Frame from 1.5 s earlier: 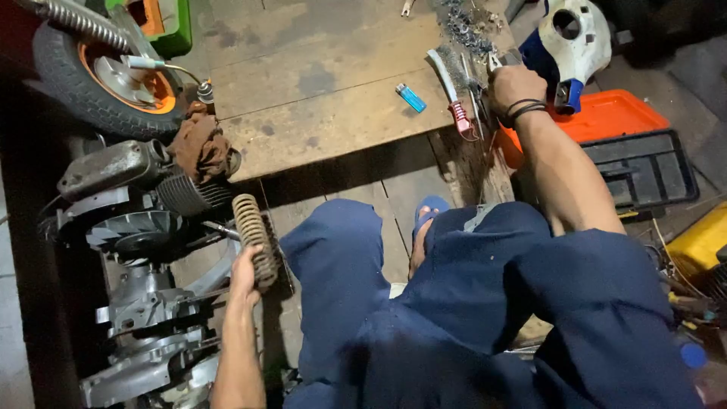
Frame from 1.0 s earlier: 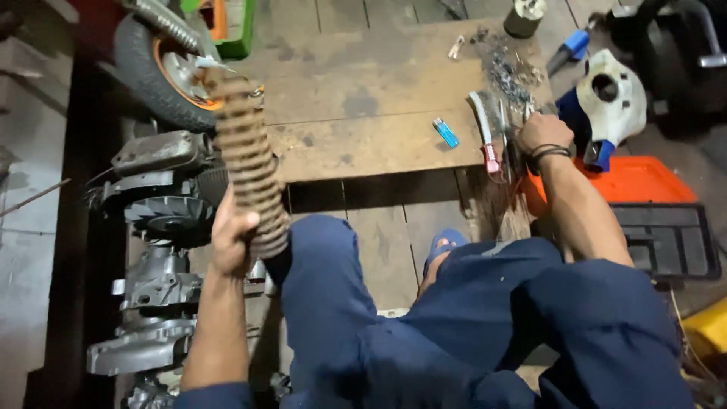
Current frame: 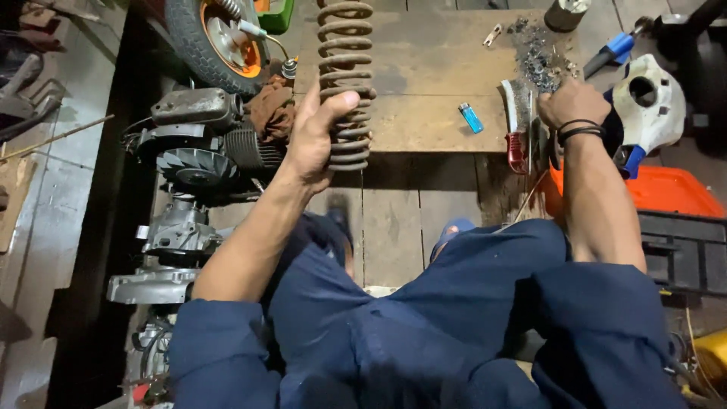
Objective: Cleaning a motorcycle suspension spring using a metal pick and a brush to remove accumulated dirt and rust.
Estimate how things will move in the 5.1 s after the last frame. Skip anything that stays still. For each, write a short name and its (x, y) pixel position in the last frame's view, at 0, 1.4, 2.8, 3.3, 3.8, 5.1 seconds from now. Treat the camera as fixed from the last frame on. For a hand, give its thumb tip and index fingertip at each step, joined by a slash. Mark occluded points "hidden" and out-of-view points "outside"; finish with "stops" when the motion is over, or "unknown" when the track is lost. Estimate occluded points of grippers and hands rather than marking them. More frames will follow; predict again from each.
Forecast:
rusty coil spring: (345, 80) (325, 94) (404, 27) (383, 48) (382, 52) (394, 61)
small metal pick: hidden hidden (447, 28) (426, 67) (416, 71) (413, 78)
left hand: (355, 98)/(355, 79) (333, 92)/(330, 73) (410, 73)/(393, 36) (372, 54)/(387, 58) (373, 61)/(382, 56) (376, 63)/(400, 75)
right hand: (555, 98)/(562, 96) (530, 87)/(542, 84) (448, 28)/(446, 27) (427, 69)/(426, 59) (419, 72)/(414, 66) (417, 78)/(408, 77)

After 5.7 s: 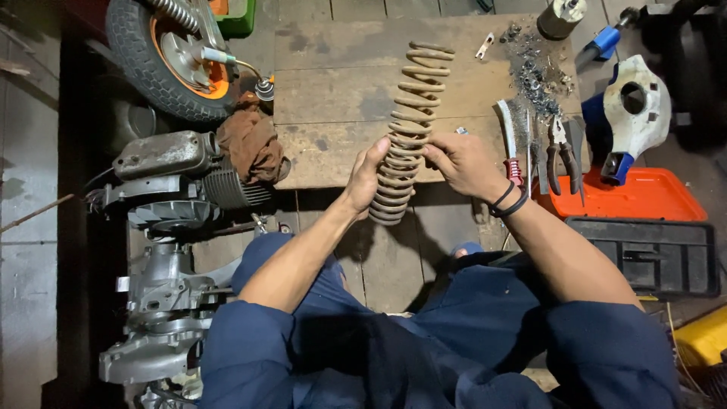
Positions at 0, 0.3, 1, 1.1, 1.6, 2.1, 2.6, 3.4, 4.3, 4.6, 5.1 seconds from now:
left hand: (390, 140)/(410, 146) (387, 133)/(412, 146) (383, 126)/(409, 138) (382, 125)/(409, 141) (390, 134)/(409, 134) (398, 137)/(418, 139) (400, 142)/(421, 145) (394, 132)/(417, 138) (401, 144)/(407, 123) (391, 132)/(406, 111) (383, 130)/(405, 124)

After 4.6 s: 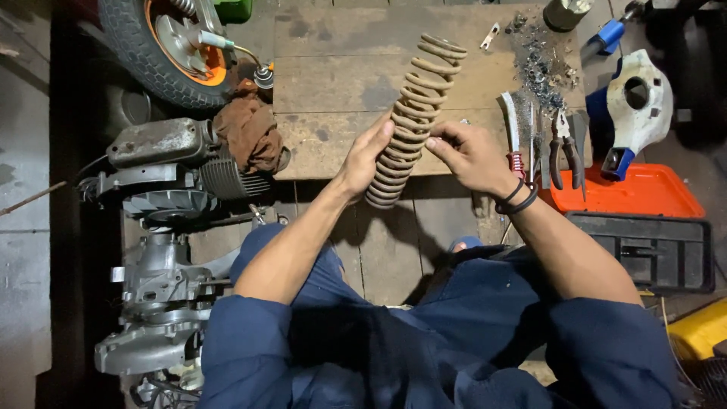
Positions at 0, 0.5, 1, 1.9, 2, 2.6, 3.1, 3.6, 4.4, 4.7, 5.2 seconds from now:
rusty coil spring: (412, 120) (402, 123) (403, 125) (405, 132) (406, 132) (409, 135) (391, 112) (374, 115) (347, 101) (338, 101) (338, 105)
small metal pick: (428, 137) (420, 141) (425, 142) (424, 146) hidden hidden hidden (435, 105) (422, 106) (410, 108) (402, 116)
left hand: (396, 122)/(412, 100) (388, 120)/(410, 114) (418, 140)/(417, 120) (413, 138)/(415, 129) (419, 137)/(420, 125) (419, 137)/(421, 122) (405, 136)/(380, 105) (399, 116)/(404, 108) (362, 112)/(361, 83) (352, 109)/(357, 90) (335, 94)/(358, 95)
right hand: (425, 138)/(420, 136) (423, 142)/(419, 138) (425, 144)/(420, 138) (424, 148)/(422, 146) (423, 148)/(421, 150) (421, 144)/(432, 151) (448, 132)/(442, 136) (440, 109)/(436, 113) (425, 113)/(420, 125) (414, 117)/(414, 127) (408, 125)/(404, 132)

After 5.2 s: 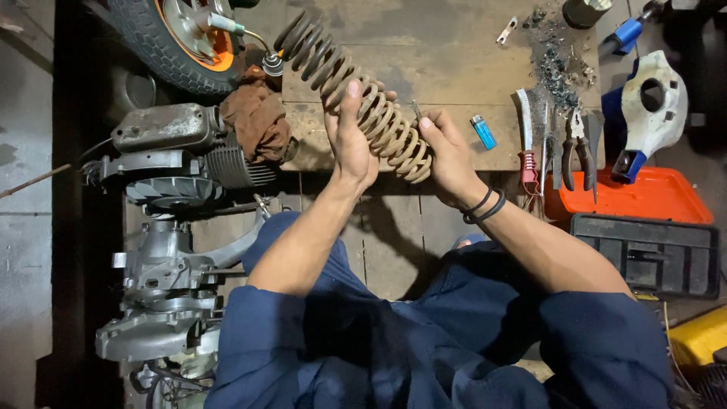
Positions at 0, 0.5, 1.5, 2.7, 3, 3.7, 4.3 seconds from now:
rusty coil spring: (354, 99) (349, 100) (338, 96) (334, 97) (332, 99) (325, 102) (336, 104)
small metal pick: (418, 112) (418, 120) (427, 144) (421, 142) (425, 138) (433, 137) (437, 141)
left hand: (355, 87)/(377, 89) (344, 86)/(369, 89) (333, 83)/(362, 89) (335, 83)/(354, 84) (323, 84)/(348, 83) (302, 81)/(342, 87) (302, 77)/(352, 86)
right hand: (424, 121)/(419, 129) (423, 124)/(421, 128) (430, 144)/(429, 143) (427, 144)/(427, 141) (431, 139)/(433, 139) (437, 136)/(435, 135) (439, 140)/(437, 136)

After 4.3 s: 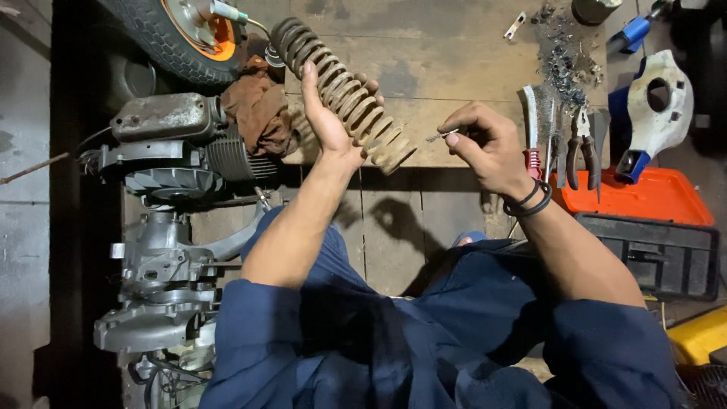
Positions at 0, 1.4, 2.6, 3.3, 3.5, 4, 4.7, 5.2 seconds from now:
rusty coil spring: (342, 95) (389, 107) (387, 107) (395, 101) (401, 104) (404, 105) (406, 114) (412, 122)
small metal pick: (444, 135) (459, 112) (451, 120) (452, 117) (456, 116) (458, 115) (459, 114) (494, 73)
left hand: (308, 66)/(359, 77) (390, 91)/(401, 92) (367, 86)/(401, 92) (389, 92)/(391, 68) (397, 94)/(396, 71) (406, 97)/(402, 65) (398, 96)/(410, 76) (421, 121)/(426, 91)
right hand: (446, 134)/(445, 130) (466, 111)/(462, 103) (446, 124)/(445, 110) (445, 123)/(445, 108) (448, 121)/(449, 108) (450, 120)/(450, 107) (453, 118)/(452, 107) (501, 83)/(504, 75)

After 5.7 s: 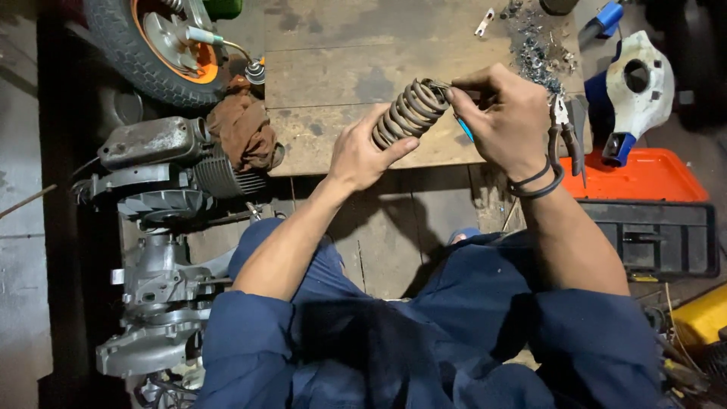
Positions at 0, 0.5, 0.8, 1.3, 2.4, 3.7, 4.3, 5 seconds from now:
rusty coil spring: (392, 127) (388, 126) (391, 125) (394, 126) (397, 134) (385, 148) (387, 146) (391, 143)
small metal pick: (445, 87) (442, 87) (445, 85) (441, 87) (450, 92) (428, 117) (430, 113) (458, 117)
left hand: (414, 141)/(399, 110) (418, 142)/(383, 103) (420, 139)/(389, 103) (416, 137)/(393, 107) (415, 148)/(403, 113) (404, 157)/(410, 138) (411, 163)/(400, 138) (419, 163)/(400, 131)
right hand: (448, 89)/(460, 84) (448, 86)/(450, 95) (450, 88)/(448, 93) (443, 91)/(442, 91) (457, 90)/(461, 93) (431, 120)/(435, 113) (434, 109)/(435, 107) (445, 110)/(451, 114)

